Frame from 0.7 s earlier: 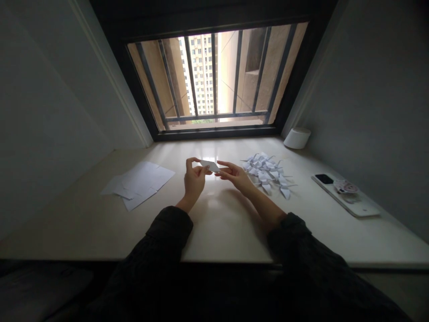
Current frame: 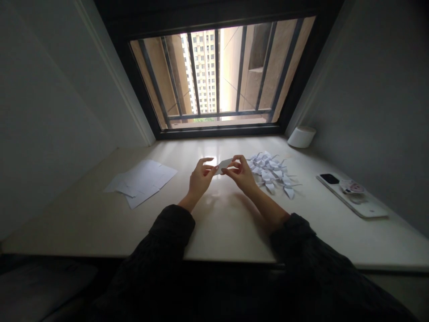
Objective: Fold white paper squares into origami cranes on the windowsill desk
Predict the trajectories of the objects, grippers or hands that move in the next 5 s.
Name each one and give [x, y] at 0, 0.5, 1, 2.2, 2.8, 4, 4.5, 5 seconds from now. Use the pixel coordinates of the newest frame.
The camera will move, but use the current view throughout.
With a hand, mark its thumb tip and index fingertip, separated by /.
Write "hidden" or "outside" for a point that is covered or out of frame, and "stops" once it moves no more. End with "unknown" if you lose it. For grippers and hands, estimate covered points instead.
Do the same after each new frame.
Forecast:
left hand: [218, 168]/[215, 162] [220, 172]/[220, 173] [220, 170]/[219, 173] [219, 169]/[217, 166] [221, 171]/[217, 168] [219, 169]/[217, 166] stops
right hand: [223, 170]/[232, 162] [224, 169]/[224, 166] [231, 162]/[227, 157] [224, 167]/[223, 165] [224, 167]/[224, 166] [225, 166]/[223, 165] [225, 167]/[225, 164] [227, 164]/[227, 162]

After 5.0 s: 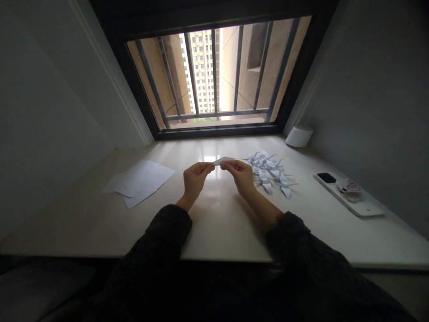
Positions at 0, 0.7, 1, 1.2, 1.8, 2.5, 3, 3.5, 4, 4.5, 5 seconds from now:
left hand: [214, 167]/[212, 164] [214, 166]/[212, 164] [215, 167]/[211, 161] [215, 167]/[210, 160] [215, 167]/[212, 161] [218, 171]/[217, 167] [218, 171]/[217, 173] [219, 171]/[219, 174] [219, 171]/[219, 173] [217, 171]/[217, 173] [220, 173]/[219, 176]
right hand: [223, 164]/[223, 162] [223, 165]/[224, 162] [222, 166]/[224, 162] [222, 166]/[224, 163] [223, 166]/[225, 162] [223, 166]/[224, 164] [223, 167]/[233, 166] [218, 171]/[219, 172] [221, 168]/[220, 171] [223, 166]/[220, 172] [221, 166]/[222, 170]

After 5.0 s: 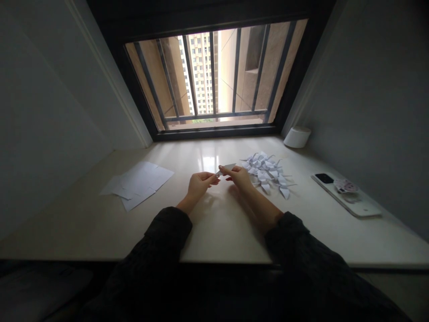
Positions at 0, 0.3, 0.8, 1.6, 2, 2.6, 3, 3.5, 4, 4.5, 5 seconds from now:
partly folded white paper crane: [225, 169] [222, 172] [222, 167] [226, 165] [219, 174] [213, 168] [213, 168] [212, 167] [213, 166] [214, 166] [219, 170]
left hand: [219, 174]/[218, 177] [219, 175]/[218, 178] [218, 173]/[218, 177] [218, 173]/[218, 175] [216, 171]/[217, 171] [216, 172]/[214, 169] [218, 172]/[217, 168] stops
right hand: [220, 167]/[221, 171] [222, 165]/[221, 170] [220, 167]/[220, 172] [220, 166]/[222, 170] [213, 181]/[212, 180] [219, 169]/[218, 169] [220, 169]/[218, 168] [218, 171]/[217, 170] [218, 172]/[218, 171] [217, 171]/[219, 171] [218, 172]/[223, 175]

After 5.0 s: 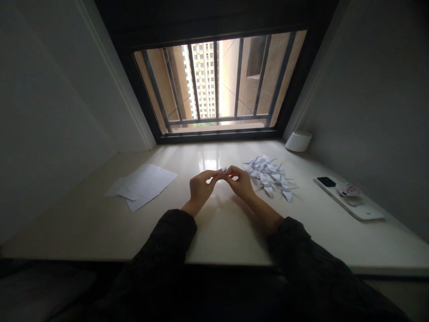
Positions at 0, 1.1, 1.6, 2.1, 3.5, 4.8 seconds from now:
partly folded white paper crane: [223, 173] [219, 171] [218, 174] [215, 173] stops
left hand: [221, 176]/[222, 171] [220, 174]/[217, 168] [220, 174]/[219, 175] [216, 171]/[216, 175] [210, 168]/[213, 171] [215, 171]/[215, 178]
right hand: [221, 174]/[226, 177] [221, 174]/[221, 174] [219, 175]/[220, 177] [216, 179]/[217, 179] [219, 178]/[216, 174] [216, 181]/[214, 177]

